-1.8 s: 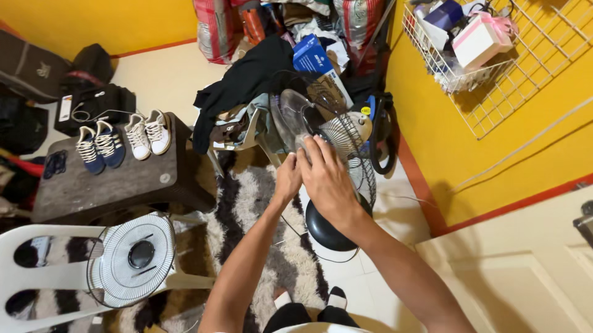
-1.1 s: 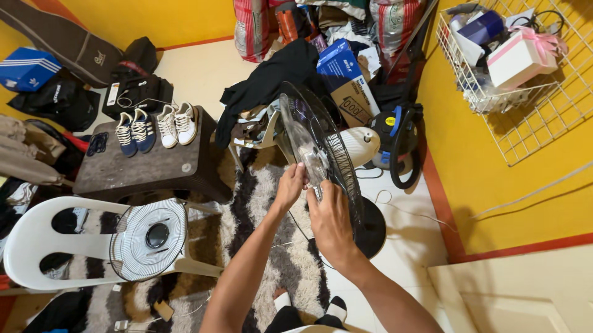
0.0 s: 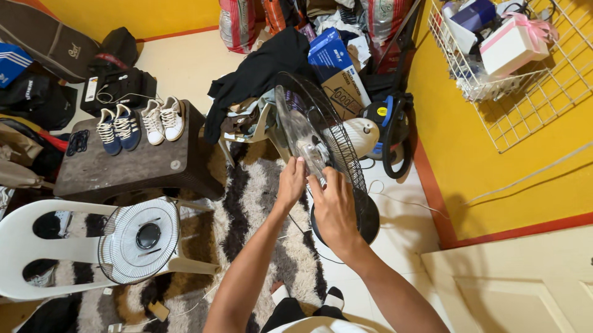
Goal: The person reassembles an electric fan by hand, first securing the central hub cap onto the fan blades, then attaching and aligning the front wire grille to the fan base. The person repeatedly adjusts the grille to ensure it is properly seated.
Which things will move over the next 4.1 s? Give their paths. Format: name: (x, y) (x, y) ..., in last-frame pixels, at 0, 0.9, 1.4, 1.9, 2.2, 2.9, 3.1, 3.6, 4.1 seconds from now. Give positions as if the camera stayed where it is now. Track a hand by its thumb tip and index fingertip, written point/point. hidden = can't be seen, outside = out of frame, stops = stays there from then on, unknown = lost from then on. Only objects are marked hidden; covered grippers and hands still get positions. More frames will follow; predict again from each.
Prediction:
clear plastic fan blade: (309, 153) (322, 159) (331, 165) (346, 168) (346, 168) (349, 173) (350, 172) (347, 174) (331, 167)
left hand: (300, 159)/(301, 169) (299, 155)/(293, 164) (284, 153)/(290, 145) (285, 158)/(294, 145) (288, 162)/(297, 148) (287, 165)/(299, 149) (291, 166)/(302, 152) (283, 161)/(295, 148) (215, 155)/(219, 145)
right hand: (321, 192)/(314, 175) (302, 206)/(303, 196) (297, 188)/(300, 177) (316, 198)/(327, 190) (310, 195)/(323, 184) (306, 190)/(326, 184) (301, 187)/(320, 179) (305, 191)/(329, 188) (248, 173)/(255, 162)

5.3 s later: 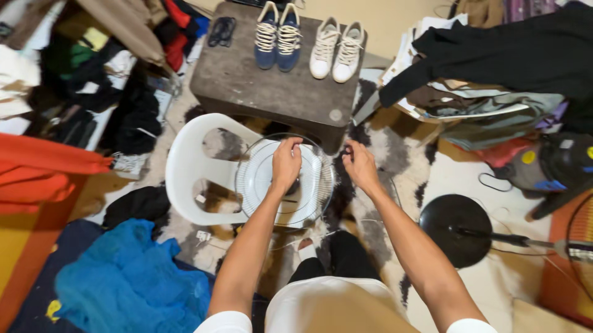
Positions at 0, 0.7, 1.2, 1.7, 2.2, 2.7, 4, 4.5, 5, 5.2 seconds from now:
small round translucent hub cap: (335, 116) (335, 116) (334, 124) (338, 107) (394, 160) (493, 235) (545, 277) (533, 257) (525, 242) (519, 233)
left hand: (296, 147)/(299, 141) (309, 100)/(311, 92) (315, 92)/(317, 83) (318, 88)/(321, 85) (379, 152)/(386, 149) (510, 236)/(510, 237) (592, 281)/(581, 272) (580, 285)/(584, 271) (585, 285)/(583, 271) (585, 280)/(580, 265)
right hand: (346, 155)/(348, 141) (338, 114)/(336, 104) (336, 106)/(332, 101) (334, 93)/(339, 83) (386, 161)/(400, 153) (521, 281)/(513, 285) (589, 282)/outside outside outside outside

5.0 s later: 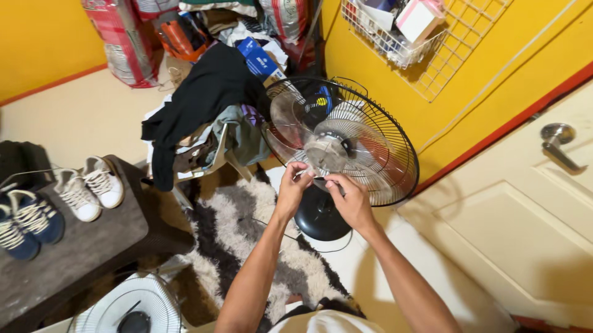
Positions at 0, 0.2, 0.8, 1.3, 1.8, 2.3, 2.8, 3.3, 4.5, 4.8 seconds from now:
clear plastic fan blade: (325, 154) (325, 154) (325, 154) (313, 165) (313, 161) (314, 164) stops
left hand: (312, 174)/(305, 168) (309, 172)/(302, 167) (306, 185)/(298, 176) (303, 183)/(294, 174) (303, 179)/(294, 177) (302, 176)/(291, 171) (300, 175)/(294, 170) (308, 179)/(297, 169) (298, 177)/(291, 176) (301, 177)/(295, 177)
right hand: (329, 183)/(327, 176) (339, 177)/(336, 169) (366, 132)/(356, 109) (359, 136)/(347, 113) (360, 133)/(347, 111) stops

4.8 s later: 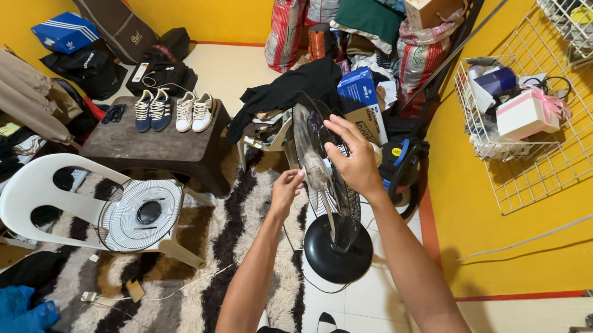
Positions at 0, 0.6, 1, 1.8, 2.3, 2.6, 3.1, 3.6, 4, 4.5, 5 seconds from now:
clear plastic fan blade: (316, 171) (315, 172) (317, 173) (325, 164) stops
small round translucent hub cap: (302, 174) (302, 175) (305, 176) (309, 170) (319, 176) (310, 175) (308, 169) (317, 170) stops
left hand: (302, 174)/(301, 173) (303, 180)/(301, 170) (302, 174)/(302, 172) (307, 175)/(307, 166) (315, 171)/(315, 177) (310, 170)/(310, 176) (301, 168)/(308, 165) (301, 166)/(309, 163) (299, 165)/(310, 160) (297, 162)/(306, 158) (299, 167)/(310, 162)
right hand: (329, 145)/(327, 122) (328, 146)/(327, 123) (330, 148)/(329, 124) (324, 163)/(323, 147) (300, 196)/(303, 190) (302, 187)/(314, 179) (302, 178)/(313, 173) (312, 184)/(321, 180) (314, 184)/(329, 181) stops

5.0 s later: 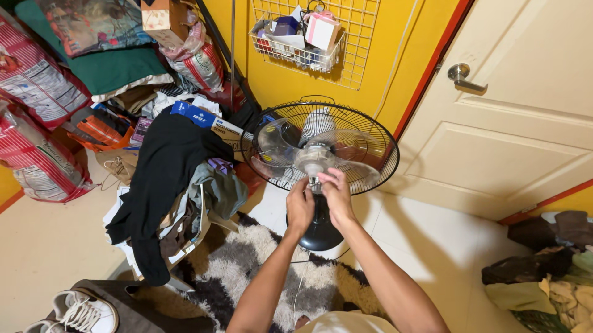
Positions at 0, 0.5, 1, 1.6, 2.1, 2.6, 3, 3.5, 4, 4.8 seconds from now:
left hand: (307, 186)/(307, 175) (307, 186)/(306, 173) (301, 187)/(301, 171) (304, 183)/(304, 168) (305, 182)/(307, 170) (304, 183)/(305, 170) (306, 181)/(304, 173) (320, 168)/(305, 172) (319, 166)/(323, 181) (307, 170)/(322, 173)
right hand: (326, 183)/(329, 170) (330, 182)/(331, 170) (327, 180)/(327, 170) (323, 179)/(323, 174) (327, 177)/(323, 176) (327, 176)/(324, 174) (330, 174)/(328, 171) stops

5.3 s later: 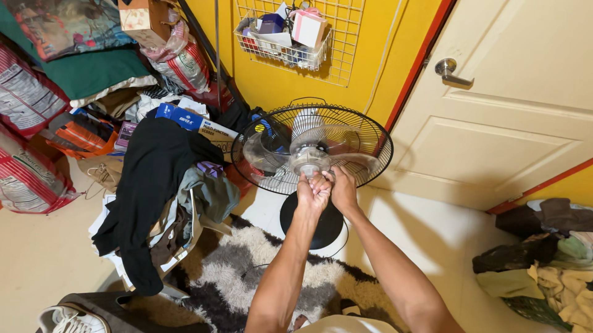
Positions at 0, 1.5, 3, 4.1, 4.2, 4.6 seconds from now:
left hand: (301, 172)/(313, 174) (304, 168)/(321, 179) (304, 177)/(305, 172) (293, 179)/(289, 169) (293, 178)/(291, 169) (295, 174)/(299, 164)
right hand: (332, 175)/(330, 170) (324, 173)/(330, 174) (322, 176)/(321, 166) (329, 190)/(332, 173) (323, 186)/(325, 168) (322, 188)/(332, 165)

